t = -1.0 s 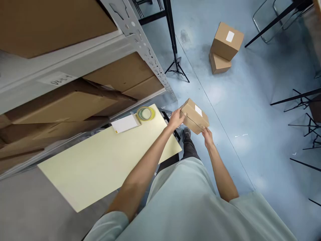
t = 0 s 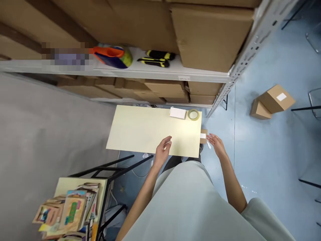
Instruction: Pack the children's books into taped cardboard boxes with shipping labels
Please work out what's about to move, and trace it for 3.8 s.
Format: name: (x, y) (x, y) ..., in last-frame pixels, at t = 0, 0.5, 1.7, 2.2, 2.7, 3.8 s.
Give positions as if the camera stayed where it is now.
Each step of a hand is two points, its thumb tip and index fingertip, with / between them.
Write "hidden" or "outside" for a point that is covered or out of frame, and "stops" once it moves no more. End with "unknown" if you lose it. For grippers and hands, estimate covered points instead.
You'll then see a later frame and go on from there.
tan children's book with green title panel: (72, 214) (72, 214) (72, 214) (74, 217) (67, 224) (107, 140)
left hand: (171, 141)/(172, 138) (121, 151)/(128, 148) outside (61, 237)/(68, 234) (58, 238)/(67, 234) (72, 147)/(90, 145)
right hand: (212, 134)/(209, 135) (159, 142)/(162, 139) outside/(10, 225) (69, 213)/(70, 210) (49, 232)/(58, 223) (102, 148)/(116, 140)

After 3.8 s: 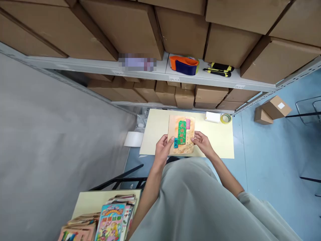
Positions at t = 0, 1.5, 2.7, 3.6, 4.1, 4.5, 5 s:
tan children's book with green title panel: (182, 135) (175, 127) (181, 129) (177, 125) (180, 132) (179, 135) (177, 130)
left hand: (174, 137)/(173, 138) (167, 129)/(166, 130) (171, 133)/(171, 132) (170, 134)/(169, 132) (176, 146)/(176, 137) (166, 137)/(170, 132) (165, 136)/(165, 132)
right hand: (191, 139)/(191, 134) (184, 128)/(186, 124) (184, 130)/(186, 128) (179, 133)/(183, 126) (183, 132)/(184, 130) stops

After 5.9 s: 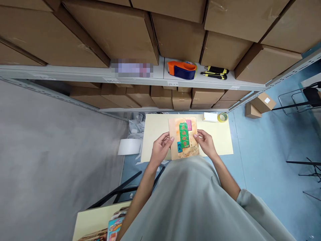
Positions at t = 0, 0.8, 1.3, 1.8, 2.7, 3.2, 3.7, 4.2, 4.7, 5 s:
tan children's book with green title panel: (184, 137) (192, 139) (185, 135) (187, 136) (188, 138) (196, 129) (183, 138) (152, 128) (153, 124) (153, 123)
left hand: (174, 137)/(175, 133) (181, 135)/(182, 136) (177, 131)/(178, 133) (177, 133)/(178, 129) (182, 131)/(184, 134) (201, 145)/(199, 138) (174, 145)/(172, 141) (142, 140)/(143, 132) (146, 134)/(147, 127) (144, 140)/(142, 136)

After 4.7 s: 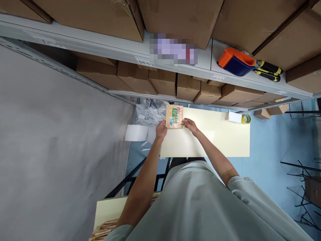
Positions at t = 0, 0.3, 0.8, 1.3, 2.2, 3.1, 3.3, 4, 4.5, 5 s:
tan children's book with green title panel: (174, 116) (174, 116) (174, 116) (174, 116) (174, 116) (174, 116) (174, 116) (174, 116) (184, 115) (218, 129)
translucent white wrapping sheet: hidden (182, 142) (186, 142) (184, 141) (204, 139) (200, 140) (197, 139) stops
left hand: (168, 127)/(167, 119) (165, 133)/(162, 128) (170, 140)/(166, 139) (166, 137)/(162, 136) (200, 137)/(200, 137) (197, 147)/(197, 138) (198, 149)/(198, 139) (167, 123)/(166, 119) (175, 117)/(178, 113) (213, 133)/(211, 131)
right hand: (183, 122)/(183, 119) (201, 131)/(202, 129) (207, 140)/(208, 140) (210, 143)/(210, 144) (242, 136)/(243, 138) (220, 142)/(219, 136) (204, 144)/(200, 139) (180, 125)/(181, 121) (183, 122)/(186, 118) (226, 131)/(222, 129)

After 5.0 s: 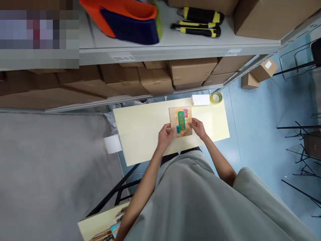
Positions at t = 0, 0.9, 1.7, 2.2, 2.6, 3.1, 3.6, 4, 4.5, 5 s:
tan children's book with green title panel: (181, 122) (203, 125) (203, 125) (202, 124) (203, 124) (191, 128) (189, 127) (188, 129) (181, 133) (173, 133)
translucent white wrapping sheet: (166, 136) (166, 136) (171, 133) (170, 134) (169, 135) (162, 138) (160, 137) (160, 139) (154, 141) (153, 140)
left hand: (173, 128)/(172, 126) (196, 130)/(196, 129) (198, 132)/(196, 127) (199, 133)/(197, 128) (202, 132)/(203, 127) (189, 130)/(186, 128) (184, 130)/(182, 129) (182, 131)/(181, 129) (176, 136)/(178, 132) (163, 139)/(166, 136)
right hand: (188, 123)/(187, 120) (210, 125)/(208, 123) (211, 124)/(210, 123) unknown

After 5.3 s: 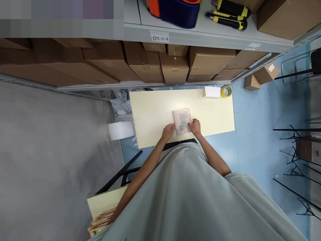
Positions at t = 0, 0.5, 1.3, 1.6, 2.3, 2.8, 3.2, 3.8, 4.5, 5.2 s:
tan children's book with green title panel: (182, 121) (184, 121) (194, 119) (185, 121) (177, 122) (189, 122) (205, 119) (196, 122) (186, 122) (200, 120)
translucent white wrapping sheet: (161, 127) (164, 126) (168, 126) (163, 126) (161, 127) (169, 126) (177, 125) (170, 127) (167, 128) (175, 126)
left hand: (174, 127)/(176, 125) (178, 126)/(177, 123) (189, 126)/(188, 121) (180, 122)/(180, 121) (170, 125)/(170, 122) (182, 124)/(179, 121) (199, 122)/(197, 120) (194, 124)/(194, 123) (182, 127)/(180, 124) (196, 127)/(194, 123)
right hand: (189, 123)/(191, 120) (190, 122)/(191, 122) (198, 122)/(200, 122) (185, 126)/(186, 123) unknown

